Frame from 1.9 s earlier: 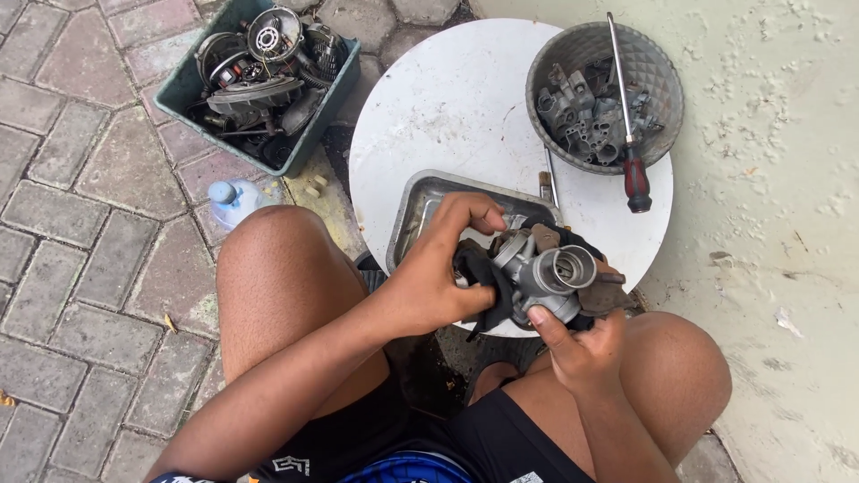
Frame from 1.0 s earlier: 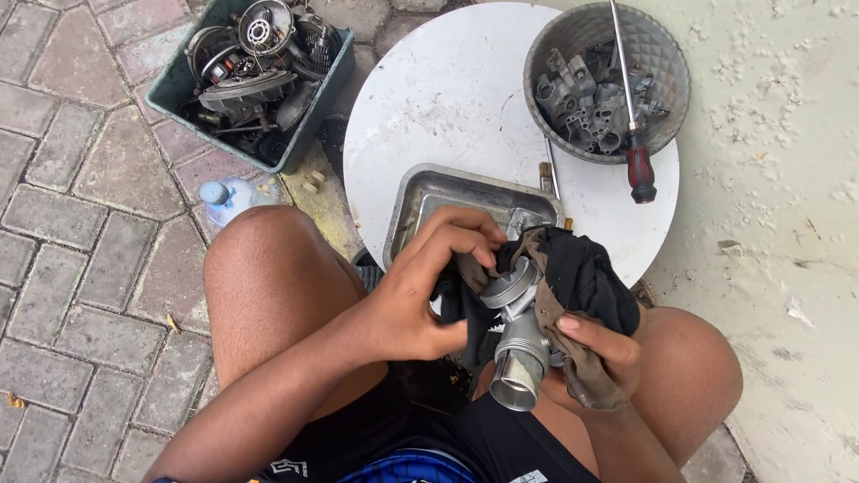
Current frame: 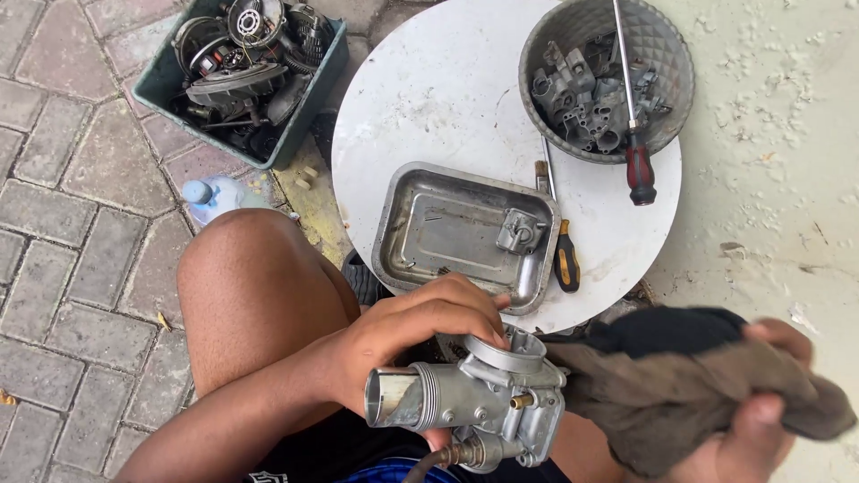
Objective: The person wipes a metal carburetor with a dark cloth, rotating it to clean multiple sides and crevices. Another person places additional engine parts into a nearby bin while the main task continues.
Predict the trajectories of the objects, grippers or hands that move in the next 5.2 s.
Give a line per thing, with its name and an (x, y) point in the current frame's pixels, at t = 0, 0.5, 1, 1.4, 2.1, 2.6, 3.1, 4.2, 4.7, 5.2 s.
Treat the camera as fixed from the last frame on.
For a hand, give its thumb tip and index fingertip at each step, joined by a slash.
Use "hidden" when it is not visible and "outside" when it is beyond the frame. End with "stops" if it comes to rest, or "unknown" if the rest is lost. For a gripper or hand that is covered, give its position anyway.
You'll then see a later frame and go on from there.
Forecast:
silver metal carburetor: (483, 398) (477, 386) (467, 390) (459, 367) (460, 348) (461, 328) (457, 303) (497, 320) (510, 326) (507, 366)
black and brown cloth: (691, 382) (580, 341) (582, 371) (523, 359) (520, 363) (515, 365) (534, 336) (531, 358) (538, 376) hidden
left hand: (436, 449)/(500, 341) (451, 438)/(498, 334) (434, 437)/(491, 342) (464, 426)/(490, 323) (453, 411)/(478, 302) (456, 388)/(468, 283) (440, 357)/(453, 255) (510, 345)/(482, 315) (491, 337)/(494, 325) (470, 441)/(533, 296)
right hand: (764, 402)/(754, 348) (598, 352)/(582, 321) (627, 418)/(634, 386) (505, 406)/(499, 362) (549, 407)/(512, 380) (548, 380)/(528, 356) (573, 321)/(551, 292) (538, 336)/(513, 309) (551, 335)/(524, 310) (543, 339)/(521, 318)

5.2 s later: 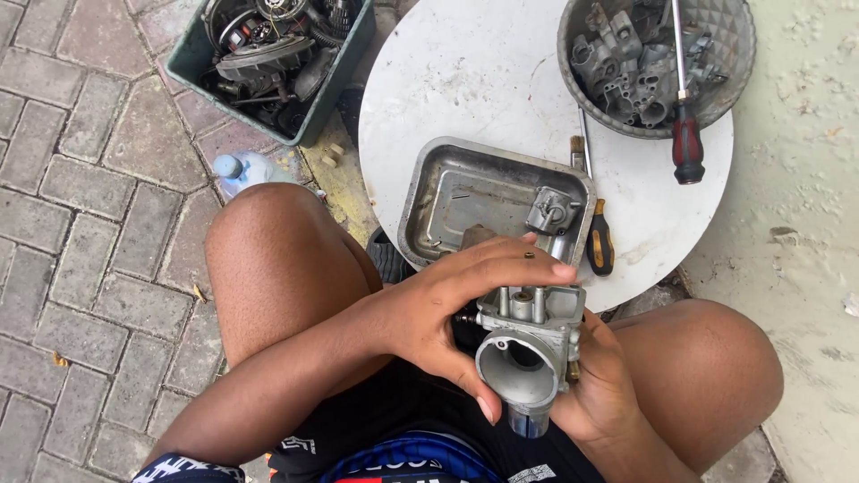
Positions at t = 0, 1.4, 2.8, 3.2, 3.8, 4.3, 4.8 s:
silver metal carburetor: (528, 346) (525, 261) (544, 230) (541, 233) (526, 228) (531, 226) (536, 240)
black and brown cloth: hidden (557, 280) (577, 258) (573, 256) (548, 270) (552, 271) (548, 280)
left hand: (488, 419)/(557, 274) (521, 312)/(526, 238) (550, 267)/(535, 200) (538, 280)/(543, 202) (535, 269)/(525, 201) (542, 260)/(548, 184) (534, 275)/(545, 210)
right hand: (566, 319)/(543, 298) (536, 313)/(543, 302) (533, 306)/(559, 249) (530, 294)/(533, 265) (534, 307)/(536, 247) (544, 270)/(565, 259) (527, 298)/(549, 282)

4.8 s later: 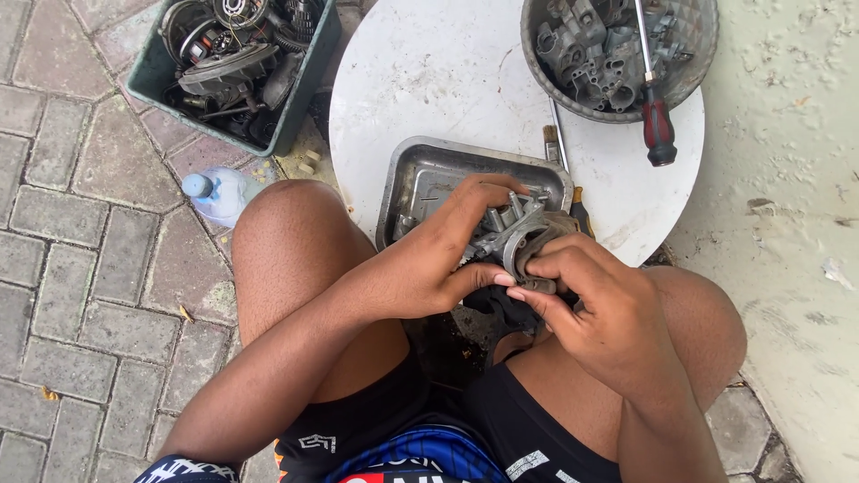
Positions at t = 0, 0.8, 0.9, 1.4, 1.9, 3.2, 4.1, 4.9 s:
silver metal carburetor: (514, 236) (496, 248) (495, 252) (490, 265) (488, 251) (491, 238) (475, 216) (495, 214)
black and brown cloth: (530, 275) (522, 286) (527, 286) (537, 274) (553, 291) (496, 301) (500, 290) (500, 274)
left hand: (514, 272)/(520, 205) (493, 286)/(501, 208) (491, 289)/(504, 212) (490, 290)/(500, 230) (481, 269)/(485, 220) (486, 237)/(485, 209) (461, 218)/(457, 187) (455, 213)/(460, 191)
right hand: (511, 294)/(531, 277) (510, 296)/(526, 294) (524, 298)/(535, 294) (508, 322)/(519, 277) (579, 285)/(596, 281) (545, 282)/(533, 276) (535, 286)/(558, 270) (520, 267)/(559, 257)

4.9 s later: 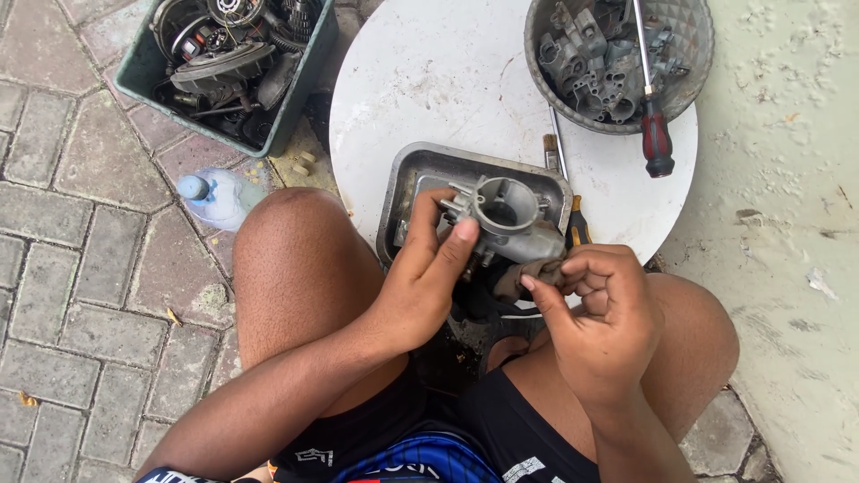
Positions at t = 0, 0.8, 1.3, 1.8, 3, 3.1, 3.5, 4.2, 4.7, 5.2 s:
silver metal carburetor: (505, 225) (519, 258) (507, 232) (507, 229) (487, 252) (485, 249) (496, 258) (500, 276) (499, 274) (501, 289)
black and brown cloth: (507, 284) (540, 301) (511, 299) (522, 291) (510, 323) (512, 317) (522, 321) (517, 342) (510, 341) (521, 341)
left hand: (467, 224)/(469, 201) (520, 309)/(516, 208) (496, 254)/(494, 199) (481, 237)/(495, 202) (488, 275)/(498, 180) (492, 270)/(495, 178) (523, 296)/(518, 189) (520, 335)/(523, 208) (527, 326)/(530, 210) (518, 347)/(538, 239)
right hand: (527, 278)/(567, 268) (560, 277)/(568, 267) (566, 282)/(564, 277) (498, 289)/(541, 246) (539, 294)/(537, 266) (519, 306)/(526, 265) (516, 314)/(537, 318) (544, 327)/(509, 306) (528, 328)/(505, 313) (528, 331)/(506, 328)

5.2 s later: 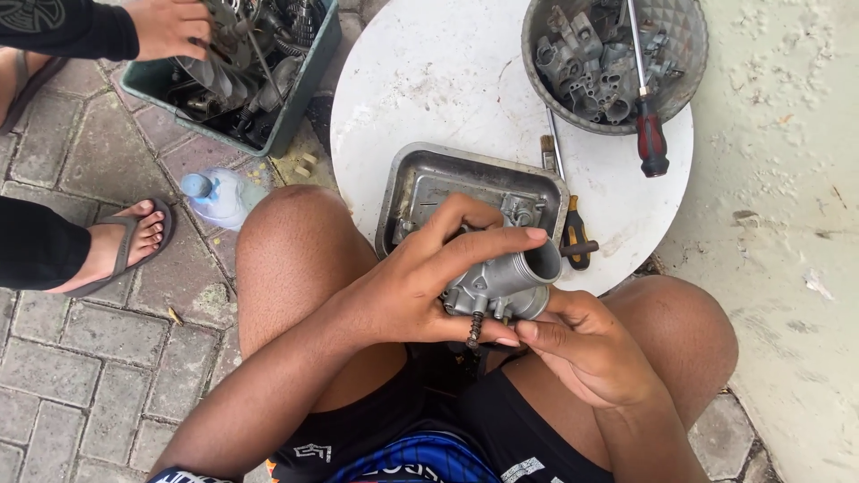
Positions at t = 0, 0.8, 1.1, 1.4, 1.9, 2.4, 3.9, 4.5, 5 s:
silver metal carburetor: (497, 282) (495, 279) (495, 291) (501, 296) (503, 293) (501, 291) (500, 325) (510, 280) (503, 264)
black and brown cloth: (517, 335) (571, 286) (549, 272) (534, 270) (544, 278) (543, 281) (537, 292) (516, 358) (527, 324)
left hand: (513, 339)/(533, 232) (500, 346)/(516, 243) (503, 351)/(525, 259) (510, 351)/(534, 276) (509, 347)/(536, 272) (506, 348)/(532, 270) (506, 387)/(518, 310) (500, 285)/(508, 236) (490, 255)/(485, 223)
right hand: (523, 325)/(502, 323) (595, 298)/(580, 263) (551, 307)/(539, 276) (536, 312)/(519, 299) (536, 309)/(547, 305) (547, 311)/(542, 302) (547, 304)/(554, 304) (567, 322)/(544, 279) (529, 324)/(531, 323)

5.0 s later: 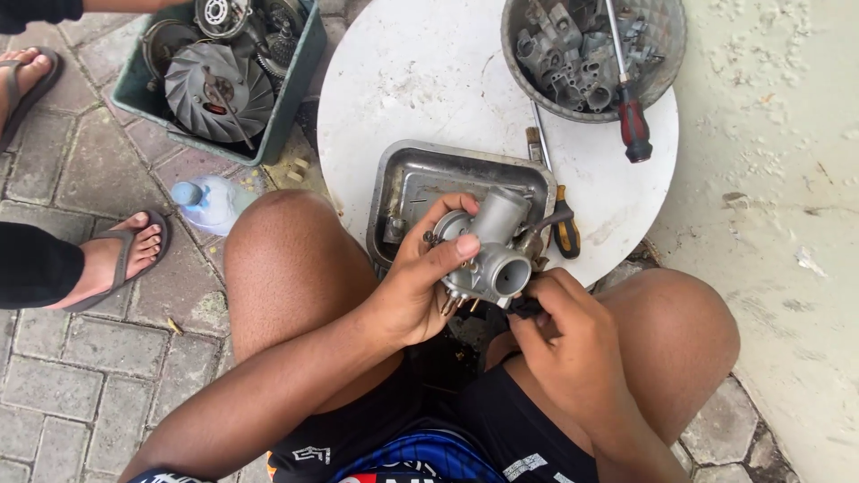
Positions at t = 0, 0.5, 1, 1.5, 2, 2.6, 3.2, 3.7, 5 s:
silver metal carburetor: (489, 252) (454, 237) (480, 302) (478, 318) (473, 304) (469, 316) (483, 301) (479, 332) (477, 287)
black and brown cloth: (517, 311) (550, 337) (578, 294) (538, 304) (520, 304) (517, 313) (530, 316) (525, 319) (545, 275)
left hand: (474, 243)/(470, 213) (451, 235)/(449, 193) (494, 342)/(501, 264) (499, 361)/(509, 291) (491, 327)/(503, 281) (483, 361)/(508, 301) (485, 315)/(507, 291) (485, 336)/(501, 308) (485, 310)/(484, 245)
right hand: (519, 311)/(521, 310) (670, 361)/(653, 407) (642, 356)/(593, 300) (540, 330)/(539, 294) (527, 310)/(517, 295) (515, 340)/(528, 321) (533, 343)/(542, 319) (529, 344)/(553, 346) (548, 313)/(569, 254)

